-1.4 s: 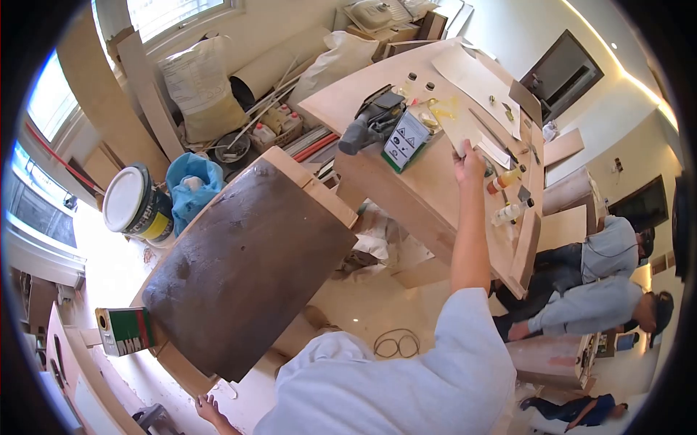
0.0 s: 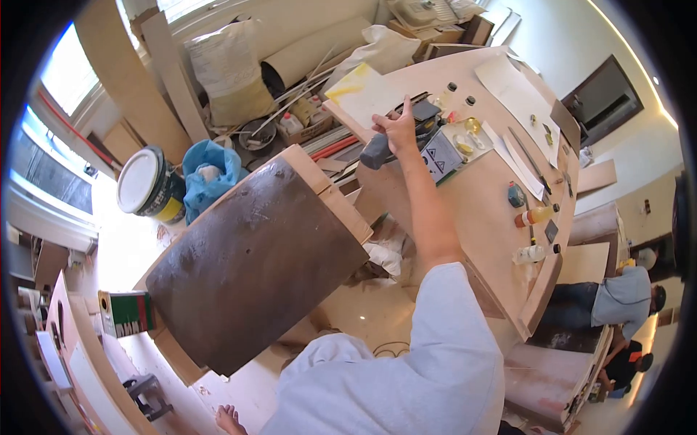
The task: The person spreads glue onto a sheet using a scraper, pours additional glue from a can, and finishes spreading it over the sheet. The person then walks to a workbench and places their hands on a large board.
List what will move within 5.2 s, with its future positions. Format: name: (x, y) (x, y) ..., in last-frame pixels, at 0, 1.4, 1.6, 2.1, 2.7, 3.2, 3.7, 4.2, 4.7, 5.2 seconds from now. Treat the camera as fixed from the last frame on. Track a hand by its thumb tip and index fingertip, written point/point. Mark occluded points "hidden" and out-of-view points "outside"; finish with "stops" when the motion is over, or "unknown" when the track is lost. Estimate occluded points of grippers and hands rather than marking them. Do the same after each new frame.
white glue scraper: (365, 96) (386, 110) (386, 110) hidden hidden hidden hidden hidden hidden hidden
green rectangular glue can: (126, 313) (126, 313) (126, 313) (121, 314) (121, 433) hidden hidden hidden hidden hidden
left hand: (220, 407)/(222, 406) (234, 424)/(231, 423) (215, 411)/(207, 417) (129, 329)/(101, 320) (129, 434)/(112, 433) unknown
right hand: (376, 117)/(401, 98) (344, 143)/(346, 131) (275, 310)/(269, 308) (271, 353)/(267, 349) (174, 429)/(176, 426) outside outside outside outside outside

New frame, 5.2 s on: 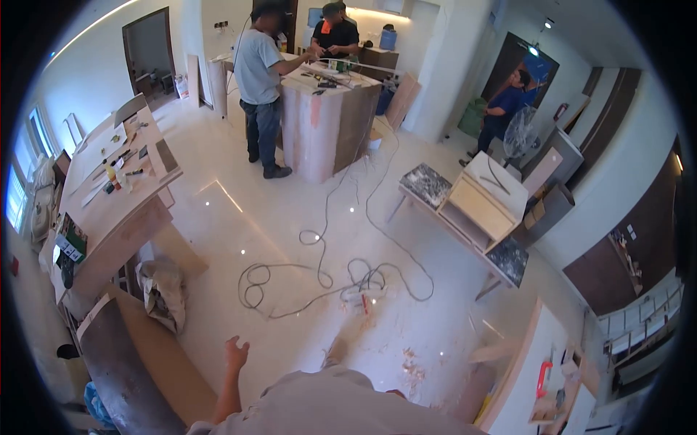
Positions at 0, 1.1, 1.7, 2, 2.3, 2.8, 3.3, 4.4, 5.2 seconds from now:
left hand: (246, 345)/(235, 338) (218, 235)/(217, 243) (241, 223)/(237, 230) (249, 207)/(244, 214) (268, 175)/(262, 183) (263, 170)/(256, 175) (266, 163)/(259, 169) (275, 176)/(270, 182) (272, 171)/(269, 178)
right hand: (381, 396)/(381, 398) (346, 279)/(346, 283) (355, 248)/(356, 251) (372, 198)/(370, 202) (377, 200)/(375, 206) (353, 218)/(356, 222) (347, 214)/(348, 219) (372, 177)/(373, 181) (365, 173)/(365, 177)

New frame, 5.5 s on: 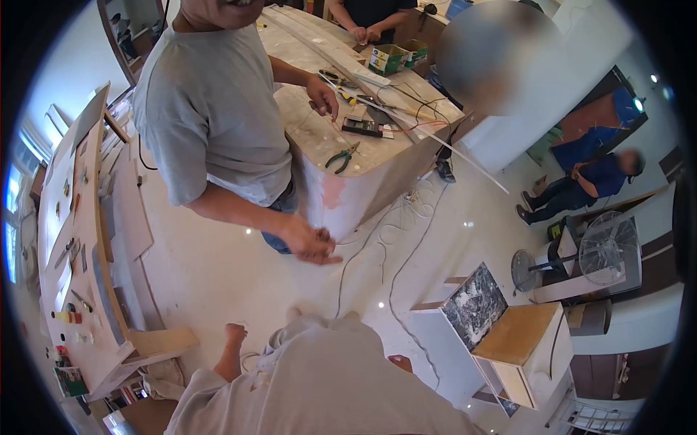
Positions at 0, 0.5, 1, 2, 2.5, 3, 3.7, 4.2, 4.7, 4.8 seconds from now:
left hand: (243, 323)/(245, 327) (205, 269)/(186, 264) (140, 222)/(128, 207) (111, 168)/(112, 171) (110, 85)/(110, 87) (145, 110)/(147, 109) (151, 108)/(151, 107) (158, 143)/(158, 142) (170, 155)/(166, 156) (178, 157)/(176, 155)
right hand: (388, 357)/(389, 358) (402, 320)/(404, 326) (224, 290)/(230, 280) (124, 102)/(125, 105) (173, 141)/(173, 145) (142, 171)/(143, 176) (140, 136)/(138, 138) (126, 131)/(132, 130) (159, 241)/(162, 242) (161, 250)/(162, 251)

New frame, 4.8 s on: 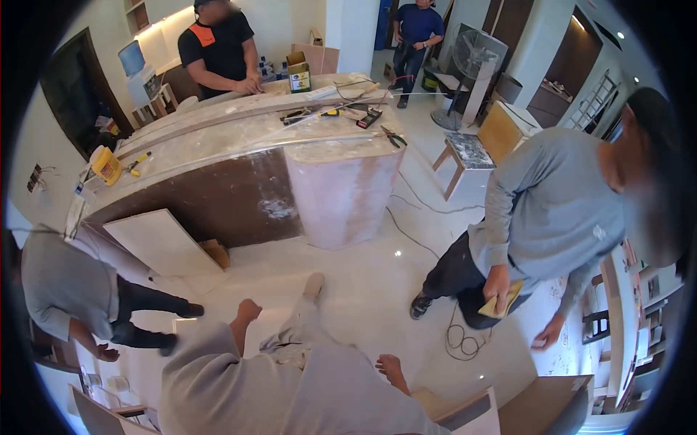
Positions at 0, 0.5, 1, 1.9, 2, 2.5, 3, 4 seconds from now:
left hand: (261, 309)/(256, 312) (335, 244)/(331, 238) (426, 162)/(425, 163) (438, 139)/(430, 139) (442, 127)/(436, 128) (418, 137)/(414, 142) (430, 171)/(432, 177) (419, 112)/(421, 117)
right hand: (380, 355)/(378, 356) (406, 300)/(404, 305) (445, 260)/(446, 262) (478, 153)/(478, 157) (478, 143)/(478, 147) (442, 99)/(440, 103) (436, 107)/(436, 109) (391, 80)/(393, 82)

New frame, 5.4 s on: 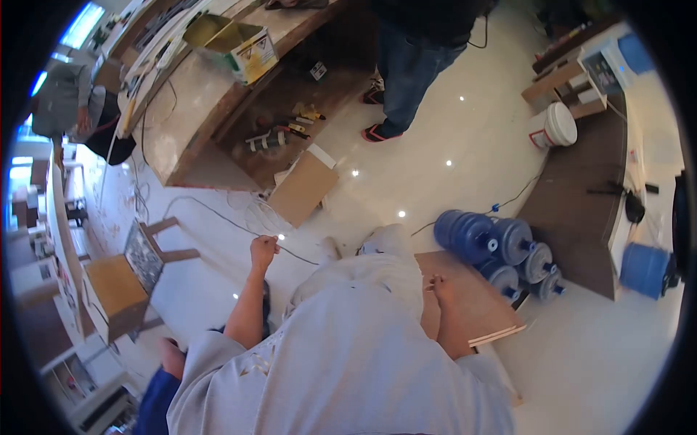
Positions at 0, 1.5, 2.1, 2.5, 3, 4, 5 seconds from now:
left hand: (274, 238)/(274, 247) (331, 300)/(338, 307) (347, 303)/(349, 305) (359, 308)/(356, 305) (349, 298)/(348, 300) (358, 308)/(359, 309) (310, 304)/(310, 304)
right hand: (435, 275)/(432, 278) (465, 201)/(468, 203) (450, 196)/(451, 198) (453, 194)/(457, 197) (448, 191)/(450, 195) (454, 194)/(455, 199) (382, 222)/(387, 220)

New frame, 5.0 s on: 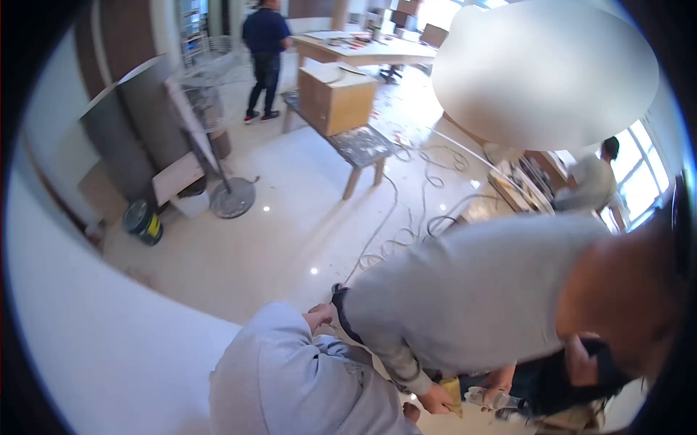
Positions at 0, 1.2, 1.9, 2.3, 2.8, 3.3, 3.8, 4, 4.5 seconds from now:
left hand: (327, 317)/(323, 316) (331, 299)/(325, 297) (338, 300)/(333, 297) (346, 300)/(339, 299) (337, 305)/(332, 302) (339, 306)/(333, 306) (332, 309)/(329, 306) (338, 308)/(333, 307) (337, 307)/(333, 307)
right hand: (402, 386)/(400, 389) (387, 405)/(383, 409) (383, 414)/(376, 416) (371, 416)/(363, 418) (379, 415)/(370, 417) (380, 414)/(370, 413) (380, 414)/(370, 414) (379, 414)/(370, 414) (376, 419)/(379, 416)

